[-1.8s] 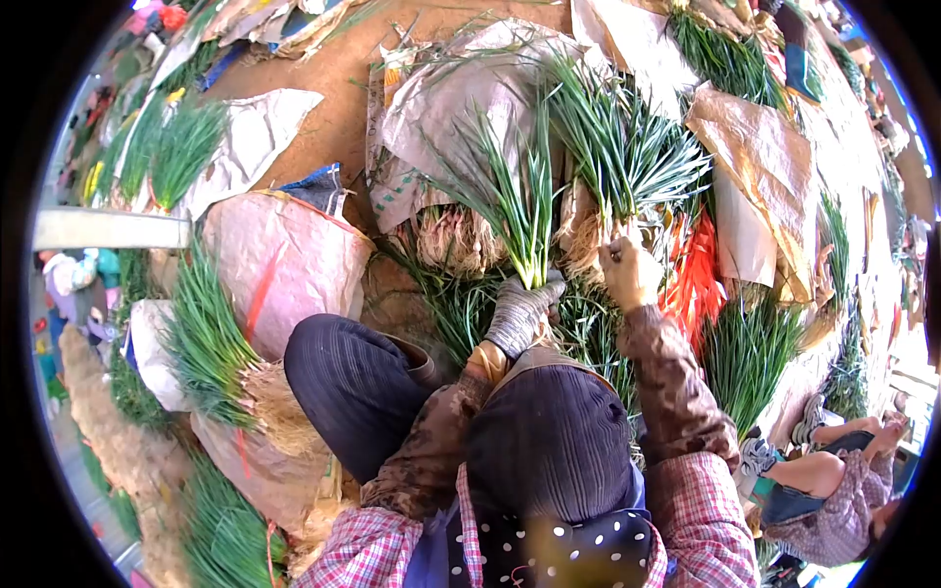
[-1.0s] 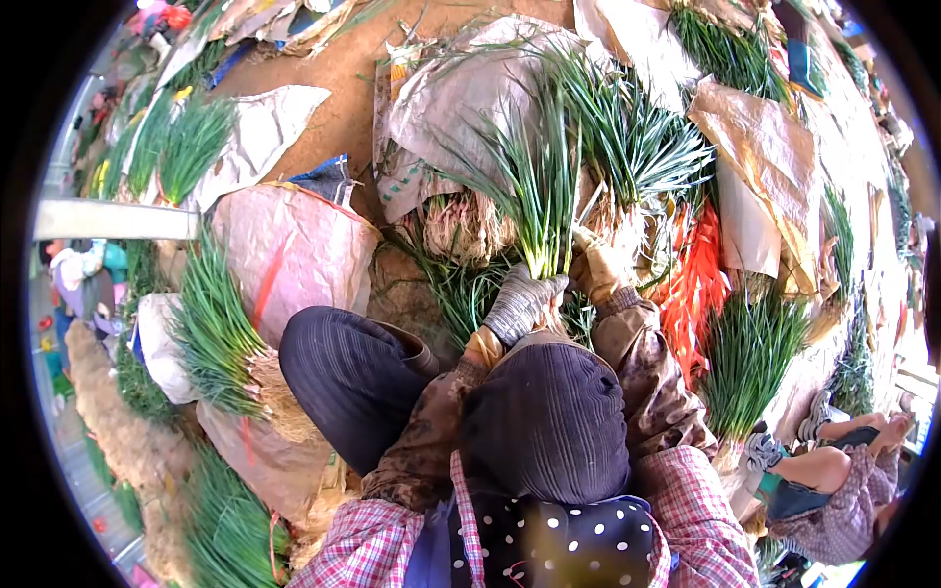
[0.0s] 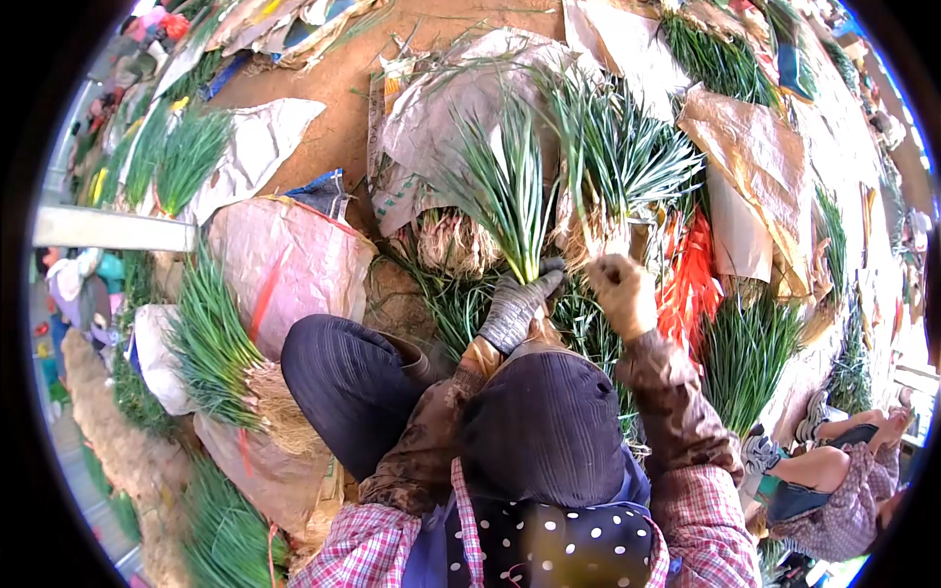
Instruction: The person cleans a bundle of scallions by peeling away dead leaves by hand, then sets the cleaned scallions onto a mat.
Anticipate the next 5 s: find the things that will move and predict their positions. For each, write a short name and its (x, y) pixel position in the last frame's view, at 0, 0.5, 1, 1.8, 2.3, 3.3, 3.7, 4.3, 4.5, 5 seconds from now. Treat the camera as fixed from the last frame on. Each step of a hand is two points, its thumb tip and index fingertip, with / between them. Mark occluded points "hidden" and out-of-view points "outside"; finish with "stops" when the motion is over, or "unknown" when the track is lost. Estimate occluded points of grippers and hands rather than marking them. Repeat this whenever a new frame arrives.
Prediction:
bunch of green scallions: (518, 220) (513, 225) (508, 225) (500, 219) (501, 220) (513, 221) (509, 221) (512, 220) (500, 201) (511, 222)
left hand: (558, 274)/(560, 265) (559, 277)/(550, 276) (554, 272)/(545, 274) (538, 269)/(533, 264) (542, 275)/(535, 268) (545, 283)/(528, 280) (548, 271)/(535, 266) (547, 272)/(543, 278) (539, 265)/(532, 256) (555, 277)/(551, 272)
right hand: (590, 268)/(597, 272) (560, 251)/(555, 250) (558, 256)/(552, 258) (544, 302)/(547, 299) (546, 268)/(546, 271) (542, 257)/(547, 251) (550, 286)/(553, 282) (555, 266)/(550, 268) (551, 338)/(557, 328) (570, 278)/(574, 284)

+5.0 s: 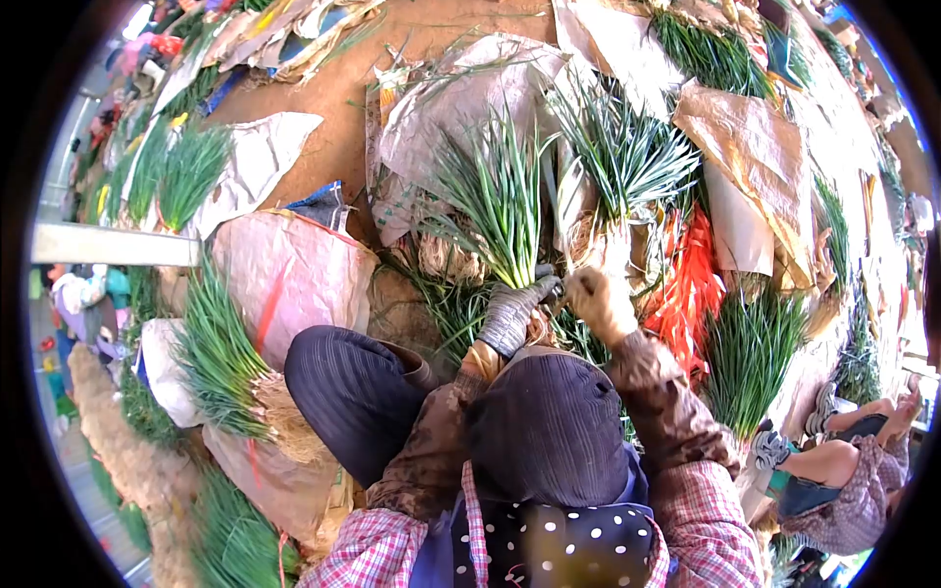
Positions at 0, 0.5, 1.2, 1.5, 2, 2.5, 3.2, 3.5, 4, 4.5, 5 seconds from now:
bunch of green scallions: (507, 228) (507, 231) (511, 229) (512, 231) (495, 228) (516, 226) (542, 231) (531, 230) (518, 229) (538, 230) (524, 232)
left hand: (553, 281)/(549, 276) (551, 280)/(544, 274) (545, 288)/(531, 289) (553, 290)/(538, 285) (537, 278)/(530, 268) (558, 282)/(553, 270) (577, 293)/(566, 295) (564, 290)/(557, 287) (556, 287)/(549, 277) (564, 290)/(558, 292) (557, 290)/(550, 297)
right hand: (568, 280)/(573, 286) (558, 262)/(552, 263) (560, 251)/(553, 253) (550, 262)/(550, 264) (604, 341)/(612, 337) (627, 297)/(637, 290) (572, 269)/(577, 268) (564, 289)/(561, 294) (611, 239)/(627, 235) (566, 305)/(574, 309) (558, 263)/(555, 265)

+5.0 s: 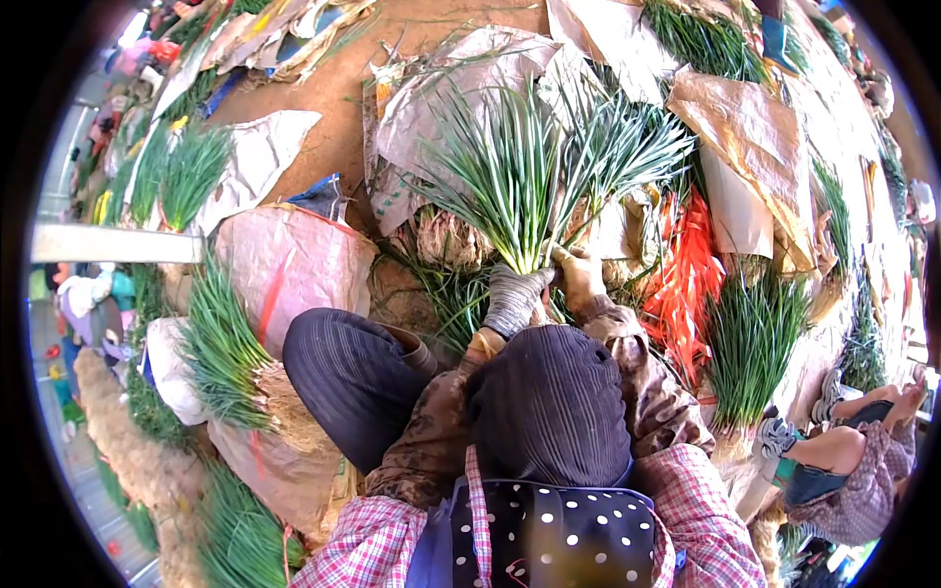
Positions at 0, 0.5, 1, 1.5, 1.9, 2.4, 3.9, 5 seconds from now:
bunch of green scallions: (518, 215) (479, 208) (492, 216) (513, 217) (511, 216) (500, 214) (503, 207) (511, 211)
left hand: (551, 269)/(543, 276) (531, 258)/(518, 249) (535, 253)/(529, 248) (553, 273)/(543, 283) (548, 269)/(541, 267) (543, 267)/(536, 264) (543, 262)/(533, 261) (548, 268)/(540, 263)
right hand: (552, 245)/(550, 247) (584, 297)/(579, 300) (566, 241)/(574, 249) (545, 246)/(550, 249) (559, 233)/(551, 234) (569, 278)/(571, 272) (562, 294)/(557, 293) (555, 271)/(558, 270)

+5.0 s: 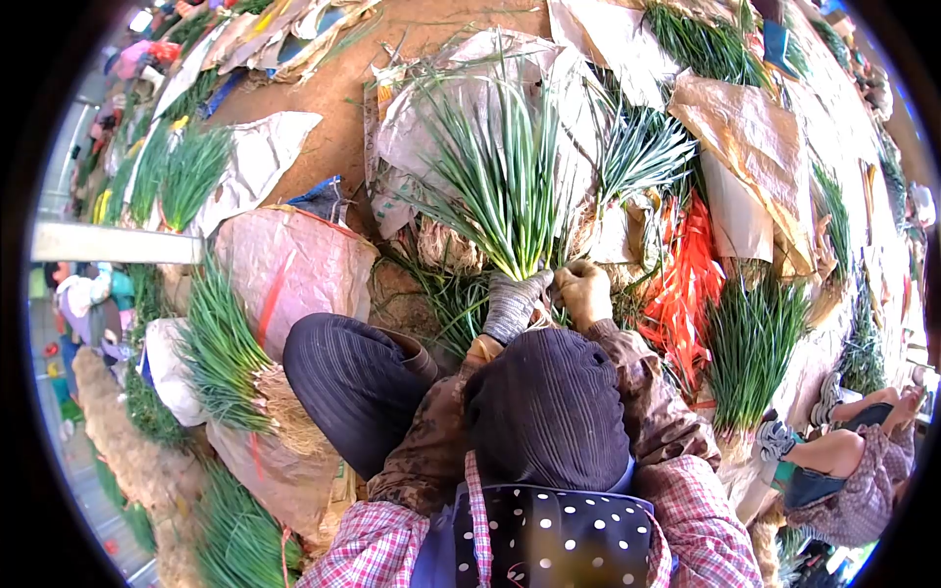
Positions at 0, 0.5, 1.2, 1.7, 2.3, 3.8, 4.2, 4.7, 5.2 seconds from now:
right hand: (556, 275)/(560, 274) (583, 230)/(596, 235) (557, 239)/(552, 242) (553, 255)/(551, 260) (580, 233)/(591, 237) (561, 249)/(557, 254) (567, 238)/(556, 236) (560, 275)/(559, 271) (593, 211)/(602, 215)

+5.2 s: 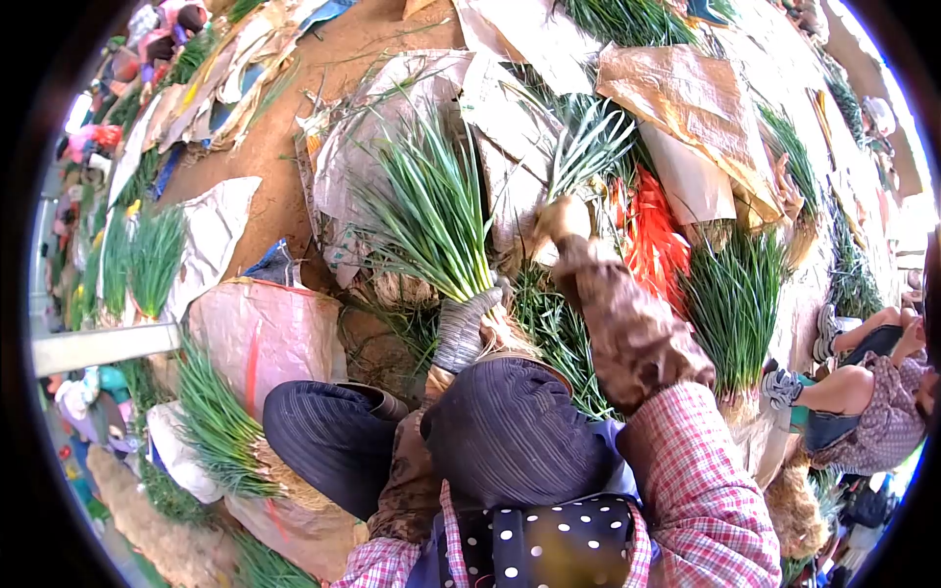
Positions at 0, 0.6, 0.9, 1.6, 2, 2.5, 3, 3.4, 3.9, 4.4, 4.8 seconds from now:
bunch of green scallions: (450, 243) (463, 243) (462, 243) (453, 241) (443, 246) (457, 245) (448, 243) (432, 249) (429, 247) (410, 261) (298, 302)
left hand: (498, 288)/(493, 275) (502, 294)/(499, 285) (496, 298)/(502, 289) (488, 291)/(501, 282) (490, 292)/(491, 280) (499, 297)/(498, 286) (490, 292)/(489, 281) (479, 296)/(486, 294) (473, 303)/(481, 299) (456, 306)/(456, 292) (345, 327)/(353, 290)
right hand: (536, 215)/(547, 216) (506, 264)/(503, 273) (512, 270)/(504, 269) (511, 297)/(512, 300) (551, 214)/(566, 219) (521, 309)/(515, 299) (496, 254)/(480, 250) (494, 249)/(489, 252) (476, 225)/(449, 226) (489, 296)/(492, 295) (587, 284)/(582, 271)

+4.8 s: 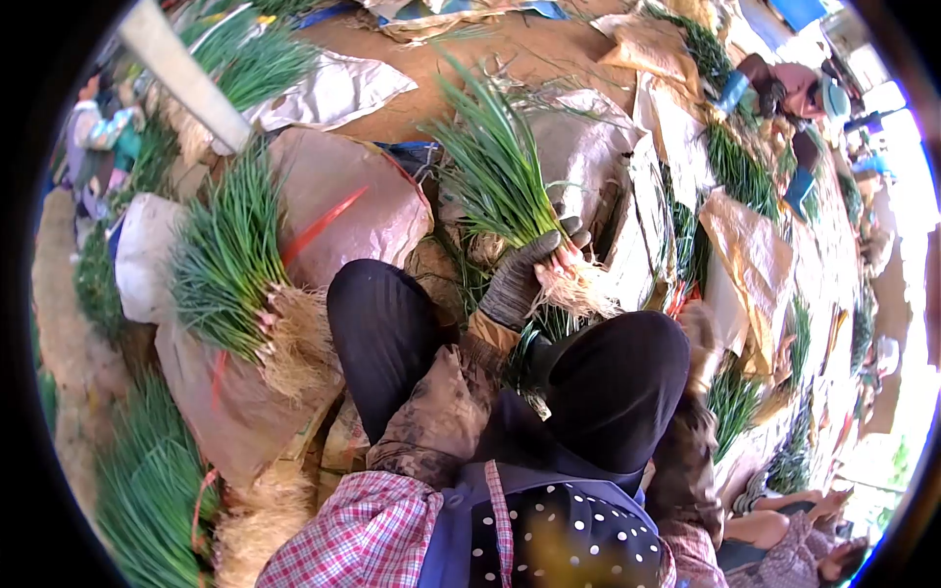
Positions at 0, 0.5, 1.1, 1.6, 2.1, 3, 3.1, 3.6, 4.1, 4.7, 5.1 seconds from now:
bunch of green scallions: (518, 194) (488, 234) (494, 262) (471, 209) (484, 254) (181, 142) (142, 188) (213, 287) (228, 280) (230, 288) (230, 288)
left hand: (552, 238)/(566, 220) (527, 265)/(540, 252) (532, 271)/(550, 295) (512, 253)/(505, 242) (529, 294)/(542, 275) (227, 167)/(220, 157) (195, 206)/(191, 201) (247, 298)/(258, 308) (243, 311)/(226, 311) (254, 374)/(247, 374) (317, 340)/(307, 338)
right hand: (690, 317)/(690, 308) (528, 320)/(530, 279) (576, 356)/(558, 317) (595, 411)/(587, 414) (516, 314)/(533, 271) (506, 367)/(503, 371) (505, 368)/(502, 370) (499, 372)/(499, 374) (500, 366)/(499, 365) stops

